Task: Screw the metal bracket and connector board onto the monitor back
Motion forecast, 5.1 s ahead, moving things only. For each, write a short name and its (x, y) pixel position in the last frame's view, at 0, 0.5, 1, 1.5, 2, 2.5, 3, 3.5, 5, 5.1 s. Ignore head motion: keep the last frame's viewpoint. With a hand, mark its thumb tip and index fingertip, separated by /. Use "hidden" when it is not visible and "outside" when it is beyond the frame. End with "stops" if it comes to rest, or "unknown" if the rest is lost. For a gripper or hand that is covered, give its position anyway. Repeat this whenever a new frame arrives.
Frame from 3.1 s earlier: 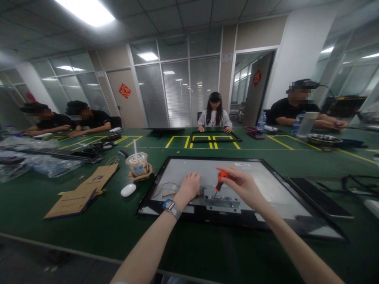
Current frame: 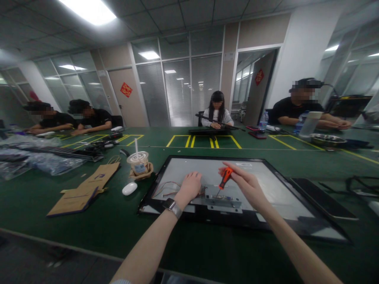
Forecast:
right hand: (231, 173)/(222, 164) (229, 173)/(220, 165) (227, 175)/(220, 173) (231, 173)/(223, 171) (227, 174)/(219, 169) (226, 176)/(222, 174) (224, 177)/(220, 175) (223, 177)/(220, 175) (231, 173)/(221, 165) (229, 173)/(220, 164)

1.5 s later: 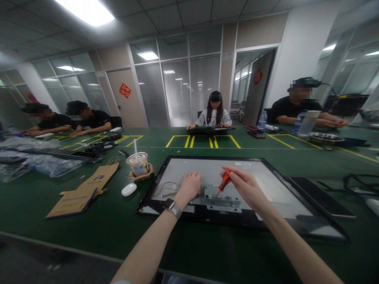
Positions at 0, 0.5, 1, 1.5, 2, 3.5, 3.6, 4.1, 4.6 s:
right hand: (229, 172)/(222, 171) (225, 174)/(218, 169) (225, 175)/(220, 174) (223, 177)/(219, 175) (221, 177)/(219, 175) (230, 172)/(220, 164) (228, 173)/(219, 164) stops

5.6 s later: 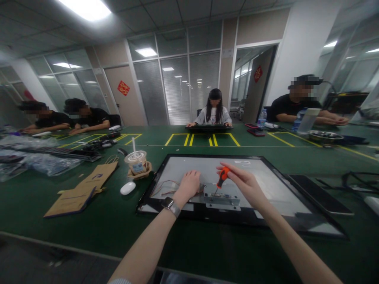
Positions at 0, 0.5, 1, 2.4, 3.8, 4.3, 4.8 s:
right hand: (227, 172)/(219, 165) (226, 175)/(219, 169) (225, 175)/(220, 170) (230, 171)/(223, 171) (228, 179)/(226, 179) (228, 173)/(225, 174) (228, 177)/(225, 177)

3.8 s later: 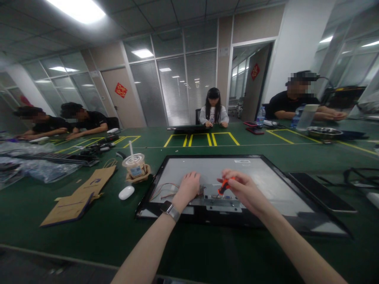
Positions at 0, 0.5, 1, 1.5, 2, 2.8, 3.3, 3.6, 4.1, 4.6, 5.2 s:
right hand: (227, 181)/(226, 181) (228, 174)/(225, 175) (227, 179)/(225, 179) (226, 181)/(223, 179) (227, 177)/(223, 176) (226, 175)/(219, 167) (226, 174)/(221, 172) (228, 175)/(220, 166) (228, 176)/(219, 166) (227, 175)/(220, 169) (224, 178)/(220, 174)

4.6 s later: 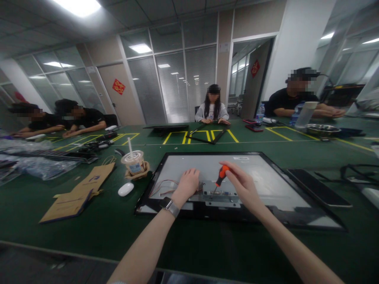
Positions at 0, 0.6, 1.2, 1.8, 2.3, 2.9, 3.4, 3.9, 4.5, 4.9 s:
right hand: (226, 171)/(219, 165) (224, 175)/(219, 170) (226, 173)/(219, 168) (225, 172)/(219, 168) (224, 174)/(216, 167) (229, 170)/(220, 169) (227, 171)/(221, 168) (227, 171)/(219, 169) (221, 177)/(217, 169) (221, 176)/(217, 168)

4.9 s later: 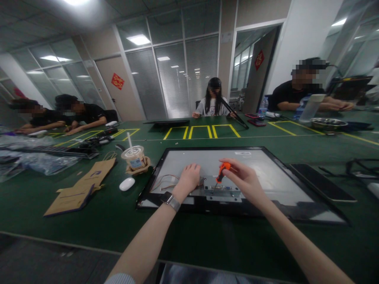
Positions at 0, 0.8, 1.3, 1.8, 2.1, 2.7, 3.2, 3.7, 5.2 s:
right hand: (223, 171)/(218, 163) (225, 168)/(219, 162) (225, 168)/(219, 162) (225, 168)/(219, 161) (225, 168)/(219, 161) (226, 167)/(222, 165) (229, 168)/(227, 170) (228, 167)/(227, 167) (230, 166)/(223, 159)

